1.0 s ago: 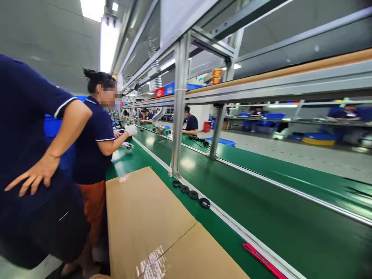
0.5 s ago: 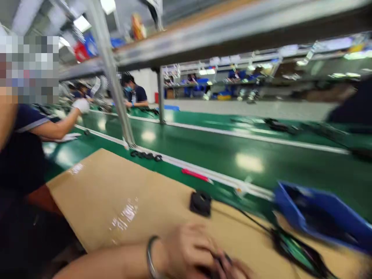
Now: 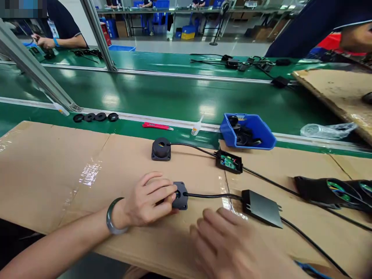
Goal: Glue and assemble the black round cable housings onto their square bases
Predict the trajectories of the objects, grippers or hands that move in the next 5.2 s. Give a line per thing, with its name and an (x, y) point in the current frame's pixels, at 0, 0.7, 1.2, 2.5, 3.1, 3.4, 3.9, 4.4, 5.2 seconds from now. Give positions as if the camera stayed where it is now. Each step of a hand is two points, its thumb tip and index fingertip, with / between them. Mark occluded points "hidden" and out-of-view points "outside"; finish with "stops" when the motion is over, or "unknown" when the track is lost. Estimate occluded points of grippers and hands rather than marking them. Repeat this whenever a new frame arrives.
black round housing with cable and grey driver box: (177, 195) (177, 195) (178, 196) (170, 186) (159, 168) stops
black round housing with cable and open circuit box: (319, 191) (319, 191) (319, 191) (319, 191) (324, 188) (327, 187) (320, 224) (221, 242) (197, 214)
left hand: (179, 205)/(172, 203) (174, 196)/(172, 203) (175, 196)/(171, 207) (174, 196)/(174, 195) (167, 182)/(165, 160) (213, 204)/(228, 185) outside/(291, 185) (247, 248)/(230, 211) (207, 219)/(204, 205)
right hand: (197, 237)/(203, 241) (188, 229)/(175, 208) (193, 226)/(195, 237) (287, 233)/(272, 217) (299, 188)/(295, 175) (317, 190)/(341, 181) (310, 259)/outside outside (190, 117)/(192, 117)

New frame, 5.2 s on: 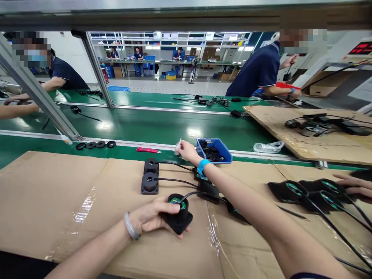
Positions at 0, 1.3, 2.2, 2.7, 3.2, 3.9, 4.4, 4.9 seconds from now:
black round housing with cable and open circuit box: (177, 212) (171, 207) (171, 210) (171, 209) (174, 213) (173, 212) (166, 213) (166, 213)
small white glue bottle: (178, 148) (213, 204) (205, 215) (216, 211) (198, 214) (216, 199) (181, 146) (179, 150)
left hand: (181, 211)/(184, 208) (179, 223)/(177, 197) (178, 224)/(178, 199) (174, 220)/(175, 199) (183, 231)/(174, 204) (182, 231)/(175, 202) (171, 230)/(170, 206) (169, 223)/(168, 200)
right hand: (173, 142)/(175, 143) (204, 203)/(205, 199) (196, 213)/(197, 207) (209, 209)/(207, 204) (192, 211)/(194, 205) (210, 198)/(211, 191) (177, 144)/(179, 145) (189, 145)/(192, 143)

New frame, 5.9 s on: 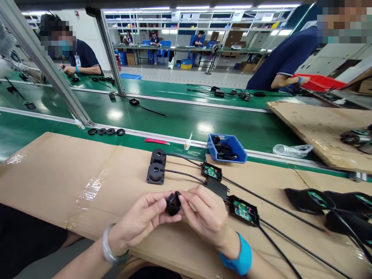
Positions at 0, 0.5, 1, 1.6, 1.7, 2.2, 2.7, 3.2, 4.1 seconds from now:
black round slotted cap: (173, 204) (169, 193) (173, 196) (174, 197) (174, 197) (174, 197) (175, 197) (174, 198) hidden
left hand: (170, 203)/(181, 197) (170, 203)/(173, 195) (178, 206)/(179, 199) (179, 208)/(181, 202) (179, 208)/(181, 202) (172, 206)/(183, 202) (169, 206)/(182, 201) (168, 207)/(181, 201) (175, 210)/(177, 206)
right hand: (182, 197)/(178, 199) (192, 199)/(190, 198) (193, 200)/(191, 202) (194, 200)/(190, 201) (195, 200)/(190, 201) (196, 199)/(190, 201) (198, 200)/(191, 202) (199, 199)/(190, 199) (183, 212)/(173, 207)

